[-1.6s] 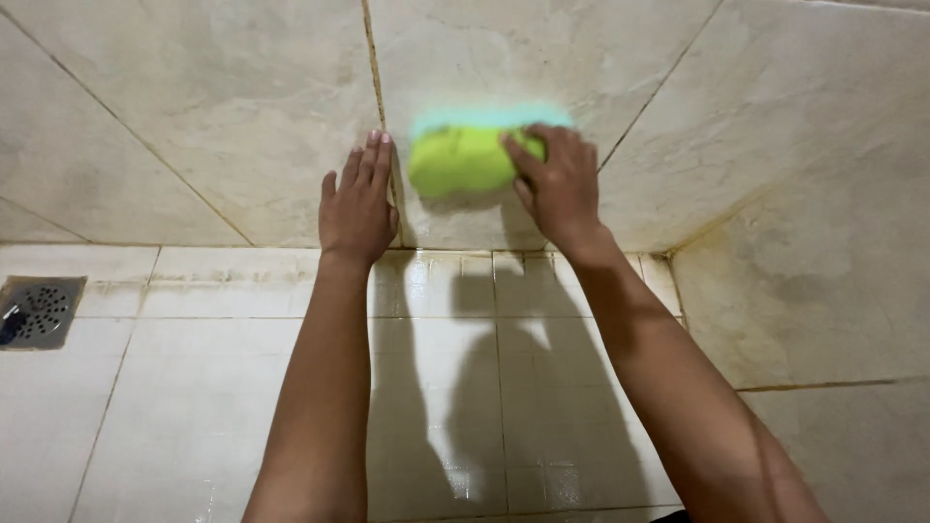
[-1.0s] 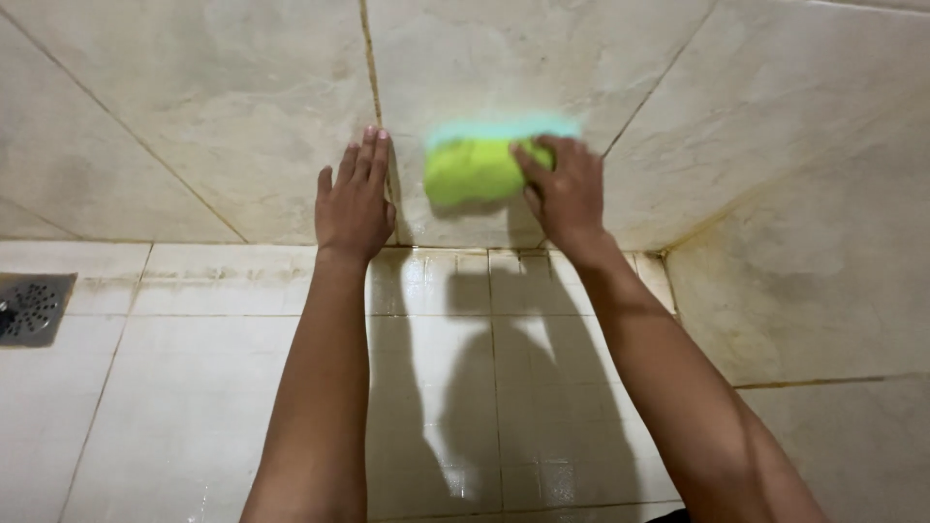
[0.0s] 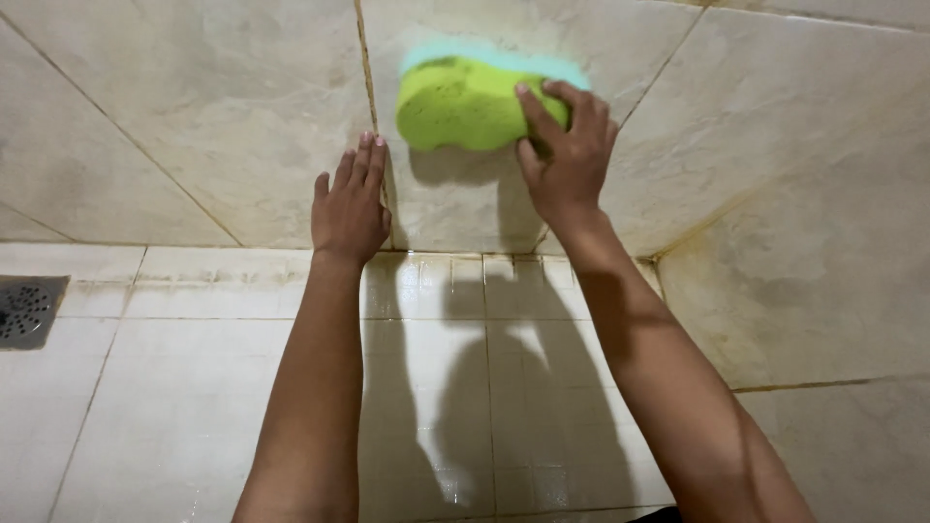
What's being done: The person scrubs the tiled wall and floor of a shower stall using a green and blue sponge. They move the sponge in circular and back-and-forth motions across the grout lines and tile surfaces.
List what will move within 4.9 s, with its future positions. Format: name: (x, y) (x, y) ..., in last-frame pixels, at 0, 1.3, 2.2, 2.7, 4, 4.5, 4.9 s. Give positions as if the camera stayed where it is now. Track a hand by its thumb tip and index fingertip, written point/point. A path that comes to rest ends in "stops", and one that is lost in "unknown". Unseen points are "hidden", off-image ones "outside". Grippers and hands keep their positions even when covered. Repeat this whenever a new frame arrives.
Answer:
green and blue sponge: (488, 96) (504, 112) (491, 174) (479, 183) (489, 161) (487, 208) (513, 238)
left hand: (379, 210)/(377, 140) (379, 208)/(376, 137) (377, 212)/(373, 145) (378, 213)/(374, 145) (383, 211)/(379, 143) (402, 251)/(395, 182) (475, 278)/(474, 212)
right hand: (519, 146)/(512, 101) (536, 153)/(535, 106) (518, 188)/(501, 165) (507, 197)/(486, 166) (517, 183)/(504, 148) (517, 213)/(497, 191) (542, 260)/(533, 223)

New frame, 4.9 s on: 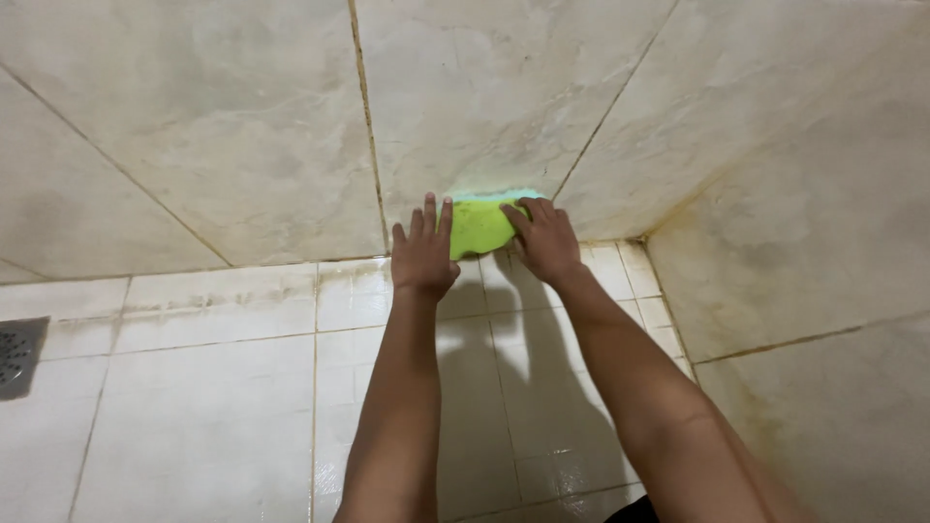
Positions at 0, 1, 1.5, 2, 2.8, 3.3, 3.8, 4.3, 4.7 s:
green and blue sponge: (485, 222) (506, 244) (529, 216) (554, 214) (537, 226) (530, 221) (551, 182) (542, 110) outside
left hand: (451, 264)/(445, 199) (468, 258)/(474, 228) (494, 258)/(501, 198) (524, 253)/(527, 200) (516, 263)/(518, 207) (511, 261)/(510, 206) (522, 219)/(524, 164) (508, 148)/(543, 98) (517, 16)/outside
right hand: (515, 242)/(503, 207) (528, 265)/(527, 226) (564, 233)/(552, 188) (586, 236)/(579, 189) (575, 245)/(556, 202) (573, 233)/(551, 197) (595, 189)/(583, 159) (588, 172)/(593, 111) (575, 178)/(557, 133)

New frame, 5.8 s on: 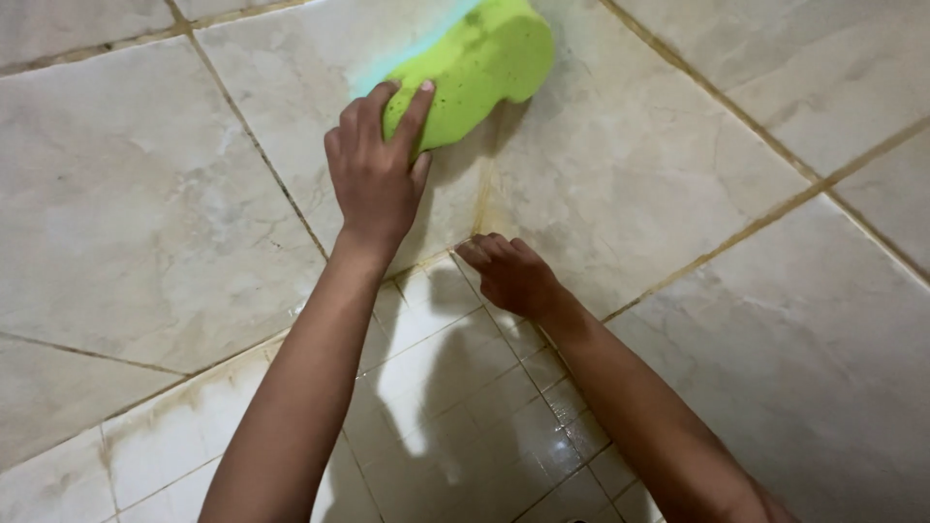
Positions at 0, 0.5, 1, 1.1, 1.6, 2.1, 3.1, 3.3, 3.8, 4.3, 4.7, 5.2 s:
green and blue sponge: (455, 73) (375, 260) (395, 170) (392, 225) (404, 103) (421, 227) (414, 224) (443, 147) (374, 273) (413, 215) (371, 286) (418, 226)
left hand: (421, 149)/(428, 96) (360, 284)/(377, 254) (361, 211)/(378, 185) (354, 246)/(382, 224) (374, 166)/(379, 128) (396, 243)/(421, 219) (386, 248)/(409, 225) (410, 195)/(426, 162) (359, 292)/(376, 269) (375, 248)/(401, 218) (347, 298)/(369, 279) (388, 251)/(409, 227)
right hand: (491, 269)/(461, 245) (497, 272)/(466, 248) (488, 275)/(465, 247) (487, 278)/(468, 249) (513, 273)/(486, 245) (510, 274)/(487, 245) (502, 281)/(482, 245) (504, 279)/(480, 246) (501, 285)/(477, 250) stops

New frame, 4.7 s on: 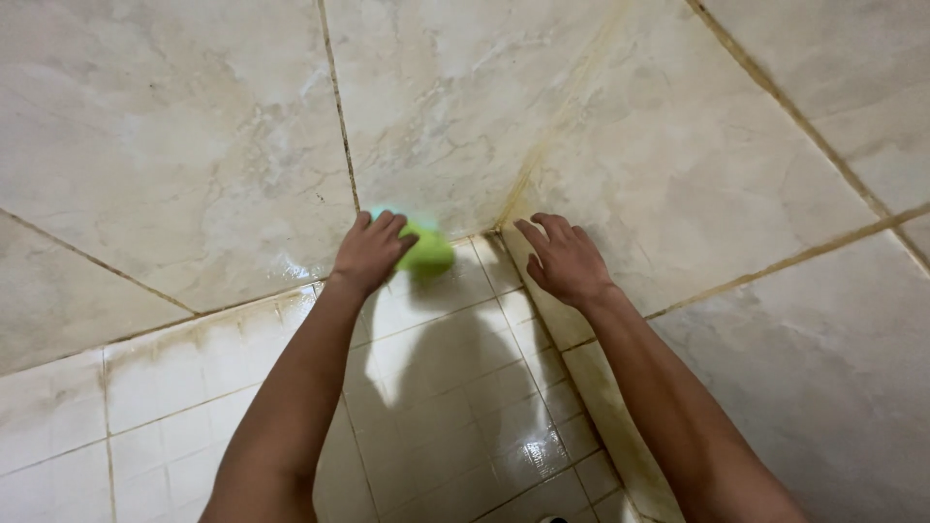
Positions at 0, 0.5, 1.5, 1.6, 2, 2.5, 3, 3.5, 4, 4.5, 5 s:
green and blue sponge: (413, 243) (470, 190) (451, 215) (440, 223) (534, 89) (466, 189) (486, 152) (482, 153) (442, 220) (504, 109) (439, 214)
left hand: (389, 249)/(412, 235) (436, 209)/(462, 189) (429, 227)/(450, 210) (426, 235)/(441, 221) (487, 144)/(507, 96) (437, 203)/(463, 183) (447, 170)/(472, 152) (446, 178)/(472, 158) (422, 226)/(440, 212) (465, 155)/(486, 122) (413, 229)/(436, 211)

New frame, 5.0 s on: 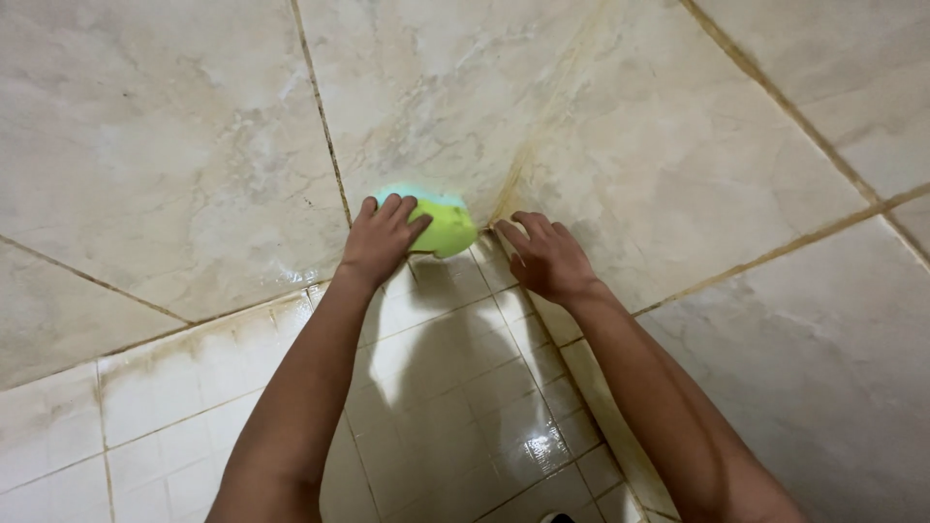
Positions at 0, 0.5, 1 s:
green and blue sponge: (427, 219) (481, 72) (428, 208)
left hand: (402, 235)/(424, 216) (432, 132)/(451, 96) (398, 217)/(425, 201)

